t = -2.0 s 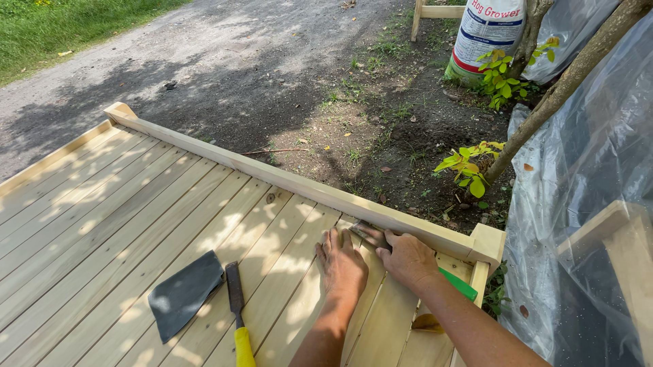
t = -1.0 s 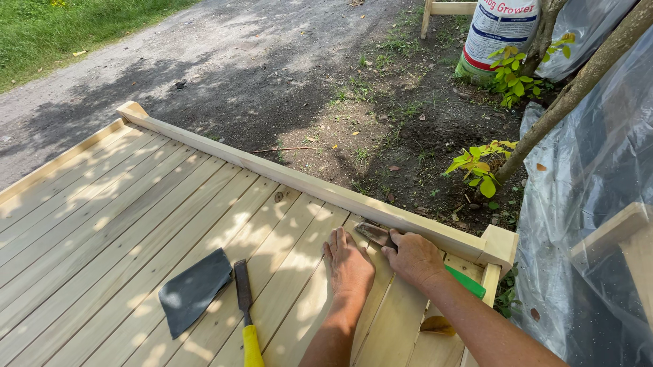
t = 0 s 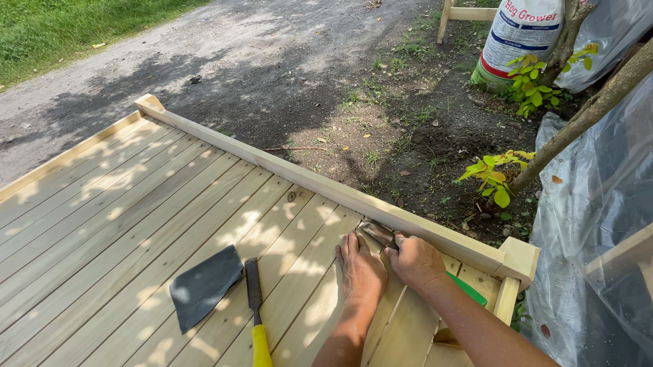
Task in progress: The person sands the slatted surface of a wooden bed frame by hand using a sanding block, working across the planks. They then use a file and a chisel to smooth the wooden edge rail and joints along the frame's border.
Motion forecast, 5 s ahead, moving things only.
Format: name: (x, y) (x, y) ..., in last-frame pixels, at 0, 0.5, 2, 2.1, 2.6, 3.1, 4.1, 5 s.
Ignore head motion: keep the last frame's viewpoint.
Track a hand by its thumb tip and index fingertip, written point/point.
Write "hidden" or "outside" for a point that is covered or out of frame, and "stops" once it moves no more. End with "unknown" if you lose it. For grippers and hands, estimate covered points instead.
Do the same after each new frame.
green-handled chisel: (421, 262) (421, 258) (354, 277) (346, 274) (335, 266) (334, 263) (330, 259) (326, 255)
left hand: (378, 254)/(356, 233) (378, 255)/(357, 234) (346, 267)/(345, 257) (344, 274)/(342, 259) (337, 285)/(329, 260) (334, 282)/(326, 257) (328, 279)/(323, 256) (323, 273)/(322, 265)
right hand: (387, 251)/(398, 236) (386, 248)/(395, 228) (356, 242)/(350, 251) (353, 242)/(348, 252) (349, 240)/(340, 248) (349, 240)/(337, 250) (345, 238)/(335, 245) (341, 233)/(328, 246)

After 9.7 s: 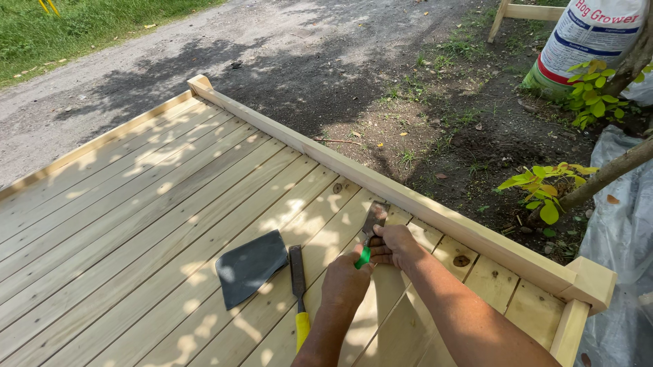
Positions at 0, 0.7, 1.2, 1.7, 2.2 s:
green-handled chisel: (367, 249) (367, 247) (396, 262) (451, 253) (440, 246)
left hand: (372, 264)/(363, 259) (373, 261)/(363, 255) (395, 275)/(390, 261) (407, 260)/(386, 235) (405, 259)/(386, 235)
right hand: (376, 226)/(370, 236) (375, 225)/(370, 237) (377, 245)/(389, 244) (431, 243)/(432, 230) (419, 237)/(420, 223)

